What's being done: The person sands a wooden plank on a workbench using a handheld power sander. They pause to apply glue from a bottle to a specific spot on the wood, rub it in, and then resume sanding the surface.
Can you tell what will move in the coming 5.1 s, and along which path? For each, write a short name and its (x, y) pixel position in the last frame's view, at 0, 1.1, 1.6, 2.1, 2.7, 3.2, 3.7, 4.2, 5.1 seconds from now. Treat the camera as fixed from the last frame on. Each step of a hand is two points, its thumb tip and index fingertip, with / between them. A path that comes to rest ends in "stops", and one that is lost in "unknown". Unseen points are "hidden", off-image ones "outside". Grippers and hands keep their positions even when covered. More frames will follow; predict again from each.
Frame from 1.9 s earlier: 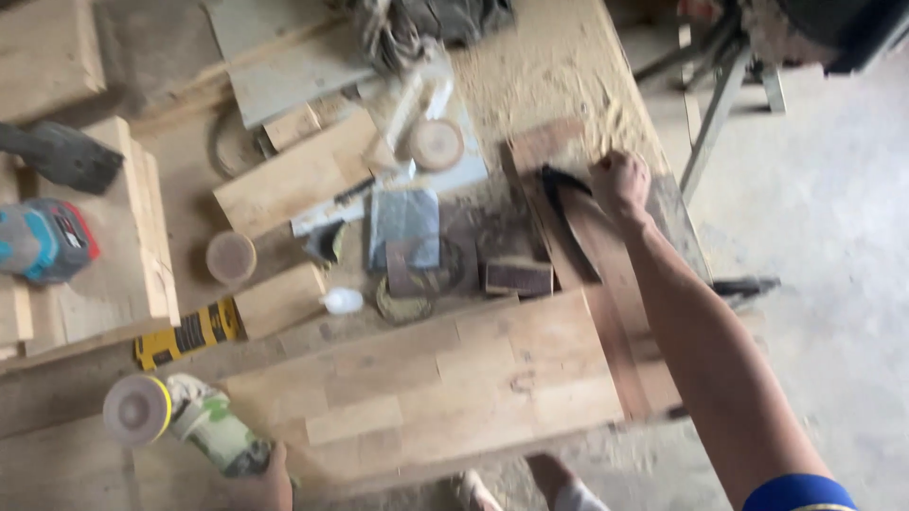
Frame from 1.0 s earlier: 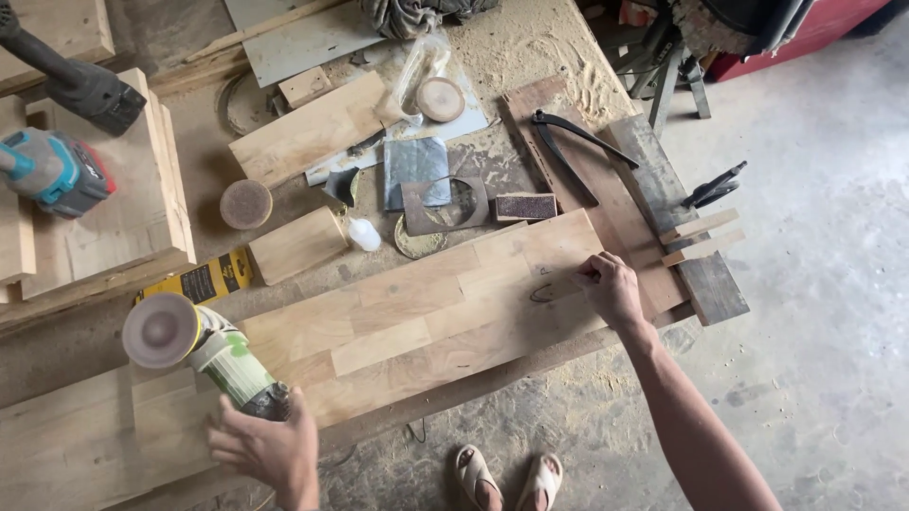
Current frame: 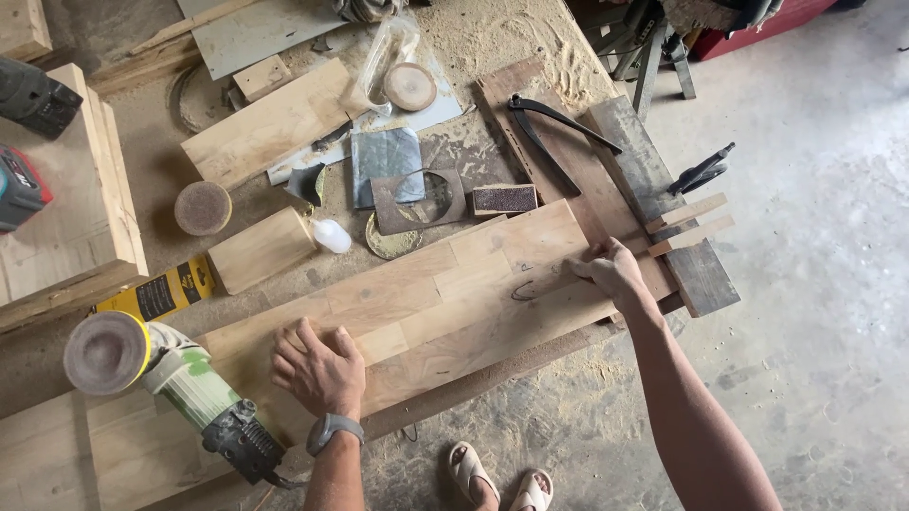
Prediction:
small white glue bottle: (331, 234) (331, 234) (331, 234) (414, 246) (610, 298) (611, 294) (609, 292) (611, 291) (525, 229)
right hand: (565, 264)/(591, 257) (568, 243)/(589, 256) (341, 261)/(367, 209) (394, 254)/(416, 233) (605, 303)/(617, 294) (607, 291)/(615, 291) (604, 289)/(613, 292) (608, 292)/(616, 288) (500, 243)/(534, 215)

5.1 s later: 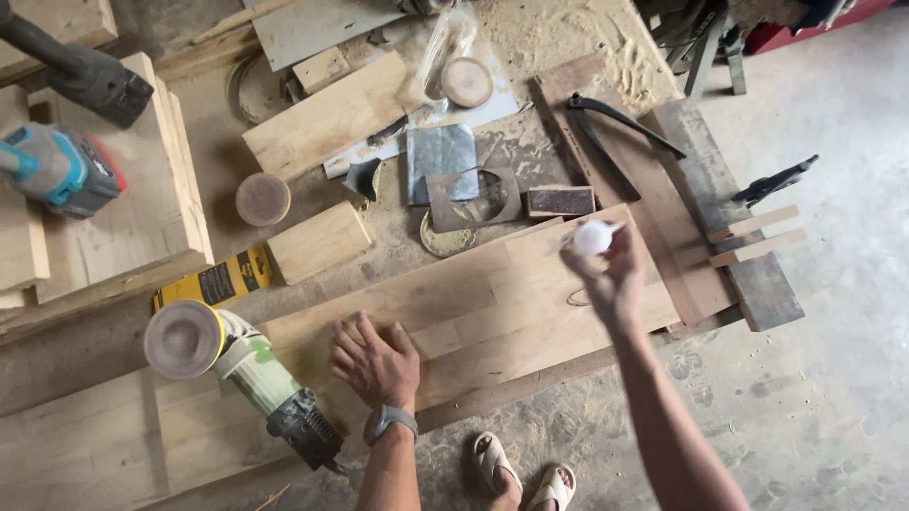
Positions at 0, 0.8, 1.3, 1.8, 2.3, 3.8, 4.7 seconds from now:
small white glue bottle: (592, 238) (389, 240) stops
right hand: (562, 251)/(599, 224) (393, 253)/(399, 230) (517, 282)/(525, 259) (641, 295)/(636, 253) (636, 268)/(635, 243) (674, 166)/(669, 183) (636, 276)/(636, 274)

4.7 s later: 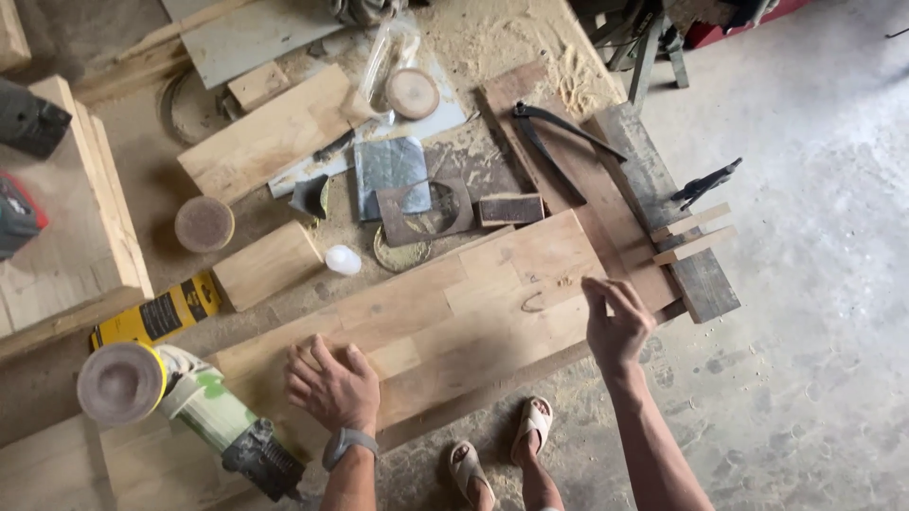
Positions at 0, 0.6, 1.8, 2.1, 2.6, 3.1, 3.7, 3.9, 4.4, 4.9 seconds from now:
green power sander with yellow disc: (199, 412) (199, 412) (240, 477) outside outside outside outside (602, 438) (498, 363) (521, 340)
left hand: (351, 347)/(319, 338) (352, 346)/(319, 338) outside/(283, 489) outside outside outside outside outside (266, 415)/(181, 404) (268, 414)/(186, 404)
right hand: (584, 278)/(584, 276) (599, 274)/(602, 275) outside outside/(523, 482) outside/(570, 492) (606, 489)/(590, 469) (628, 448)/(620, 440) (583, 406)/(599, 386) (485, 366)/(496, 319) (514, 341)/(522, 293)

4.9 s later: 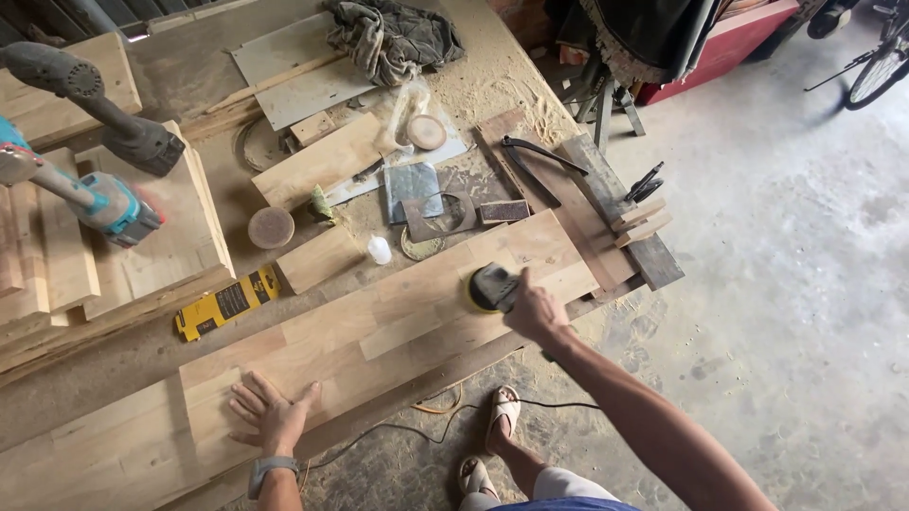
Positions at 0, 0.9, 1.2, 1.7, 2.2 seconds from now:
green power sander with yellow disc: (520, 305) (601, 292) (598, 297) (595, 296) (599, 284)
right hand: (514, 312)/(518, 274) (588, 290)/(611, 261) (581, 295)/(608, 269) (577, 297)/(604, 267) (584, 282)/(609, 253)

